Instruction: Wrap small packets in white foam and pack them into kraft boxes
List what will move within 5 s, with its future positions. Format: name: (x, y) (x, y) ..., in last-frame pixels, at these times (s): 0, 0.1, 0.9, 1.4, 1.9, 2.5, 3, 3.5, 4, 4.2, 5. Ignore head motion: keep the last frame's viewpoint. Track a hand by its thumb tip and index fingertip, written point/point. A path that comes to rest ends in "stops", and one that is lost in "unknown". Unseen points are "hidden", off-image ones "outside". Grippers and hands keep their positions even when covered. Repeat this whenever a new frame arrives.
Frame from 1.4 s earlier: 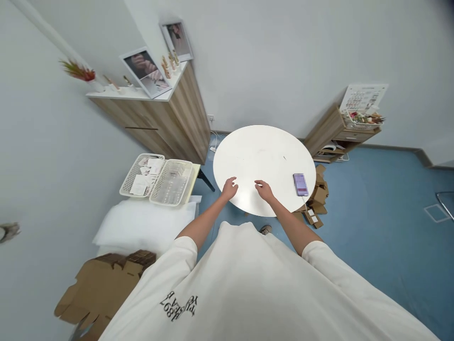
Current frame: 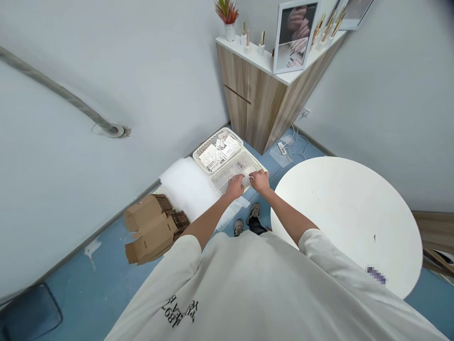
clear hinged plastic case: (246, 180) (248, 177) (249, 175) (248, 193) (269, 243) (320, 273) (371, 289) (376, 280) (375, 279) (375, 280) (368, 275)
left hand: (240, 186)/(245, 177) (240, 185)/(245, 176) (242, 185)/(248, 174) (244, 186)/(246, 173) (263, 212)/(270, 207) (291, 237)/(298, 236) (316, 254)/(319, 255) (318, 252)/(320, 248) (322, 259)/(321, 249) (321, 255)/(322, 246) unknown
right hand: (252, 178)/(250, 177) (250, 177)/(249, 177) (251, 176)/(251, 177) (258, 182)/(258, 184) (282, 221)/(279, 225) (314, 250)/(313, 246) (332, 260)/(331, 252) (333, 257)/(331, 249) (330, 257)/(327, 246) (327, 262)/(326, 250) (326, 261)/(324, 249)

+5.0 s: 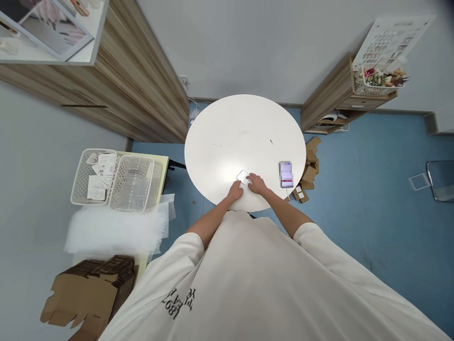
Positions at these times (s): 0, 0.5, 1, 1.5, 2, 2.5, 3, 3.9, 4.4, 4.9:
clear hinged plastic case: (243, 177) (242, 178) (241, 180) (240, 179) (240, 179) (240, 179) (237, 169) stops
right hand: (250, 185)/(246, 178) (247, 193)/(245, 182) (247, 184)/(245, 179) (246, 180)/(242, 183) (245, 180)/(243, 184) (247, 183)/(244, 184) (249, 184)/(248, 177) (243, 191)/(243, 181) (243, 187)/(241, 178) (203, 185)/(199, 178)

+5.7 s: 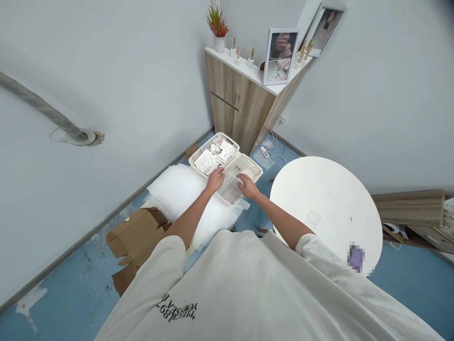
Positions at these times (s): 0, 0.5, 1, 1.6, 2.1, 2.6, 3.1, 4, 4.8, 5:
card of red press-on nails: hidden hidden (221, 146) (214, 149) (255, 170) (306, 202) (330, 234) (321, 230) stops
left hand: (223, 174)/(225, 169) (220, 158)/(222, 155) (223, 153)/(224, 148) (217, 151)/(218, 148) (248, 173)/(252, 170) (294, 201)/(294, 197) (309, 230)/(309, 224) (309, 228)/(306, 221) (313, 219)/(310, 209) (314, 219)/(314, 212)
right hand: (239, 183)/(236, 175) (237, 171)/(234, 165) (240, 169)/(237, 165) (237, 163)/(234, 161) (258, 171)/(260, 169) (305, 206)/(303, 207) (327, 238)/(324, 237) (319, 235)/(314, 231) (322, 225)/(323, 219) (323, 227)/(325, 218)

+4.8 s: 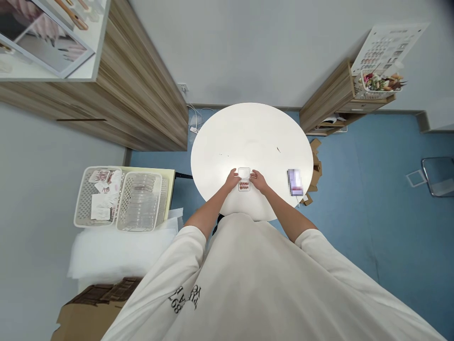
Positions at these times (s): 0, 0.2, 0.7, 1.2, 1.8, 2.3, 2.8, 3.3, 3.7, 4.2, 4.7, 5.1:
clear hinged plastic case: (244, 179) (244, 178) (243, 183) (243, 182) (240, 182) (222, 176) stops
card of red press-on nails: (244, 186) (244, 186) (243, 184) (243, 184) (241, 182) (222, 176) stops
left hand: (240, 179)/(237, 170) (240, 179)/(240, 171) (239, 187)/(238, 178) (238, 201)/(243, 189) (235, 203)/(240, 190) (218, 197)/(221, 184) (215, 205)/(218, 187) (214, 222)/(213, 206) (203, 245)/(201, 230) (164, 266)/(162, 251) (150, 271)/(150, 255) (143, 277)/(140, 262)
right hand: (250, 179)/(252, 170) (249, 181)/(251, 168) (250, 191)/(250, 178) (251, 200)/(247, 187) (247, 202)/(243, 187) (226, 198)/(225, 181) (226, 204)/(229, 186) (232, 221)/(233, 205) (223, 236)/(220, 223) (188, 255)/(185, 243) (167, 267)/(167, 256) (149, 269)/(148, 261)

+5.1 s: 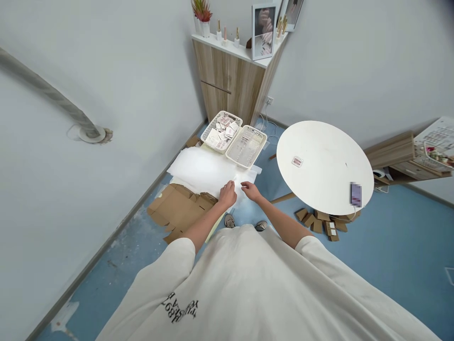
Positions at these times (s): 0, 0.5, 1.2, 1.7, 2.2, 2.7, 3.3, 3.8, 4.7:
white foam sheet: (209, 173) (209, 173) (209, 173) (209, 173) (209, 173) (209, 173) (209, 173) (211, 174) (282, 178)
left hand: (234, 192)/(235, 181) (238, 198)/(240, 187) (236, 196)/(236, 185) (240, 199)/(244, 189) (236, 199)/(239, 190) (232, 200)/(235, 192) (232, 199)/(234, 192) (232, 192)/(234, 186) (275, 186)/(279, 180)
right hand: (243, 188)/(240, 184) (242, 184)/(240, 179) (252, 183)/(249, 179) (257, 186)/(252, 179) (253, 190)/(251, 185) (243, 190)/(241, 185) (242, 188)/(241, 185) (242, 184)/(240, 182) (309, 181)/(304, 174)

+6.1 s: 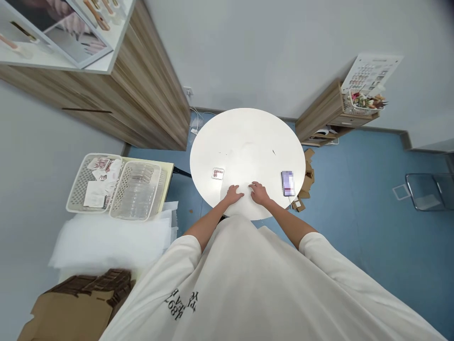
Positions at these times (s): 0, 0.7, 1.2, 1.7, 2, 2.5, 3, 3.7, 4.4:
clear hinged plastic case: (218, 173) (219, 174) (218, 178) (237, 182) (242, 183) stops
card of red press-on nails: (218, 173) (219, 174) (218, 178) (238, 183) (242, 183) (242, 182) (242, 182) hidden hidden
left hand: (243, 195)/(238, 188) (214, 182)/(220, 175) (213, 182)/(219, 177) (235, 189)/(238, 182) (238, 189)/(243, 182) (239, 189)/(242, 183) (235, 189)/(236, 186) (238, 190)/(244, 188) (236, 187)/(243, 183)
right hand: (254, 193)/(249, 187) (247, 199)/(245, 192) (248, 205)/(246, 198) (247, 202)/(245, 197) (248, 204)/(245, 197) (249, 200)/(246, 199) (249, 188)/(248, 188) (252, 182)/(251, 183) (248, 187)/(245, 183)

